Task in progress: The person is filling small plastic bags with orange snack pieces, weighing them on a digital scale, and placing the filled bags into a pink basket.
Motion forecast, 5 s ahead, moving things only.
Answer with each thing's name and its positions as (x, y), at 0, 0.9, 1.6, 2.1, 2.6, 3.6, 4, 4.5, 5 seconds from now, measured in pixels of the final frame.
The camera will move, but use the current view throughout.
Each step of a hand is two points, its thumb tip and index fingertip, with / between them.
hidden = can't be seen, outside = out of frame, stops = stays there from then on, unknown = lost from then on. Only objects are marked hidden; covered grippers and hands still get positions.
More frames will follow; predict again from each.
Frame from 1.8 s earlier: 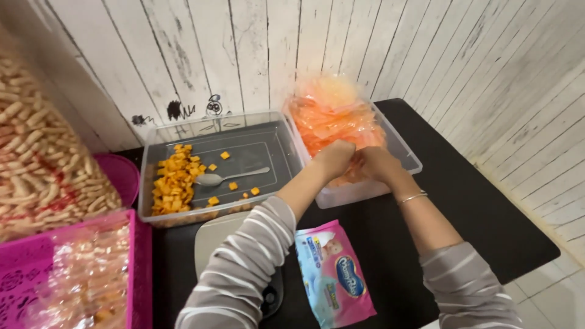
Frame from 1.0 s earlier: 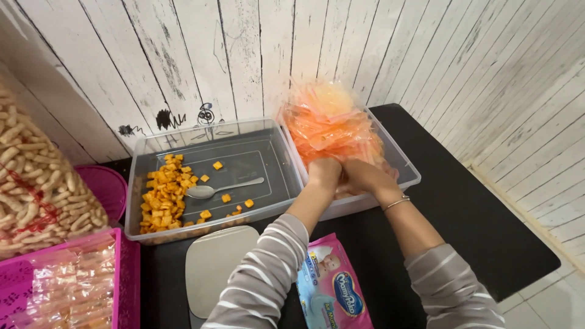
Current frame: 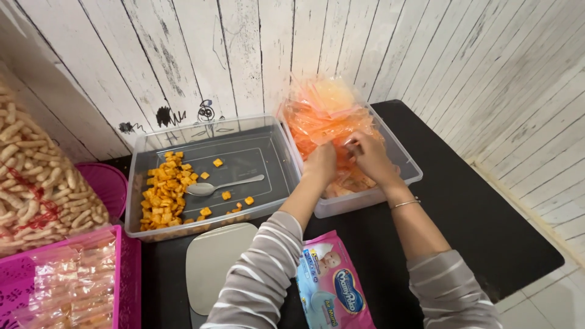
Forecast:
small clear plastic bag: (342, 152) (346, 148) (348, 148) (282, 156) (207, 184) (198, 183) (198, 187) (204, 185) (205, 183)
left hand: (327, 161)/(331, 156) (342, 139)/(340, 145) (342, 138)/(338, 146) (278, 149)/(265, 149) (203, 177)/(203, 179) (205, 187)/(189, 181) (199, 180)/(196, 183) (203, 183)/(200, 187) (203, 187)/(195, 191)
right hand: (342, 143)/(343, 144) (350, 137)/(353, 134) (349, 131)/(351, 131) (285, 139)/(285, 141) (219, 172)/(213, 166) (208, 188)/(211, 174) (201, 188)/(201, 174) (211, 182)/(210, 173) (216, 174)/(213, 172)

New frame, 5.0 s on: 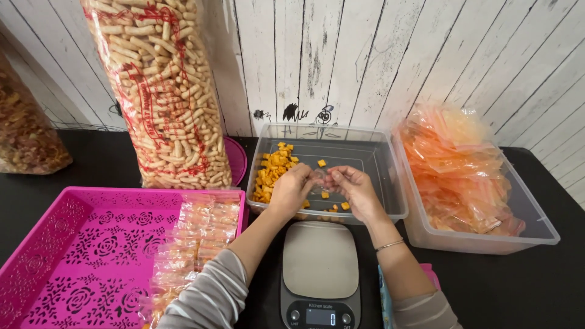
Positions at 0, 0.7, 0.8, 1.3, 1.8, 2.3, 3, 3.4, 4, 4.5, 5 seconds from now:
small clear plastic bag: (321, 178) (324, 177) (325, 175) (325, 178) (322, 182) (307, 165) (273, 148) (268, 147) (272, 145) (292, 152) (300, 169)
metal spoon: (325, 185) (325, 185) (325, 185) (325, 185) (325, 185) (325, 185) (319, 182) (325, 147) (307, 159) (334, 164) (341, 151)
spoonful of orange snack pieces: hidden hidden hidden hidden hidden hidden hidden hidden hidden (314, 168) (320, 158)
left hand: (319, 181)/(312, 182) (317, 175)/(314, 178) (318, 174)/(315, 178) (321, 180)/(317, 171) (332, 197)/(327, 162) (321, 177)/(311, 158) (283, 149)/(267, 136) (276, 148)/(265, 138) (281, 148)/(265, 138) (304, 159)/(284, 141) (314, 175)/(303, 156)
right hand: (333, 173)/(329, 171) (335, 174)/(337, 172) (334, 176)/(336, 171) (336, 176)/(332, 178) (331, 181)/(332, 182) (343, 175)/(343, 169) (344, 181)/(341, 174) (354, 138)/(345, 137) (325, 148)/(315, 151) (363, 150)/(351, 153) (376, 132)/(362, 137)

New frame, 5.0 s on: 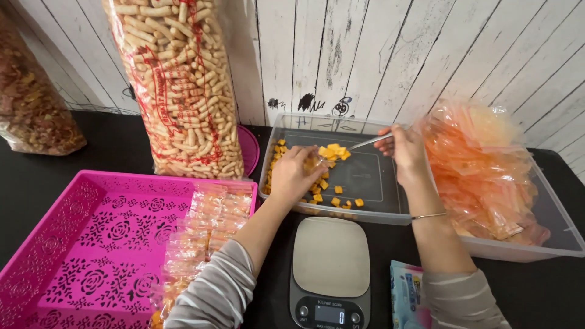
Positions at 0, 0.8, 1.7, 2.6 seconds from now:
small clear plastic bag: (313, 163) (307, 154) (303, 148) (311, 157)
metal spoon: (356, 146) (357, 132) (347, 163) (335, 141)
spoonful of orange snack pieces: (334, 152) (303, 161) (299, 158) (307, 161)
left hand: (327, 170)/(316, 150) (319, 156)/(307, 143) (313, 152)/(298, 138) (324, 163)/(307, 141)
right hand: (395, 127)/(380, 132) (396, 115)/(379, 123) (378, 150)/(366, 154) (355, 123)/(344, 131)

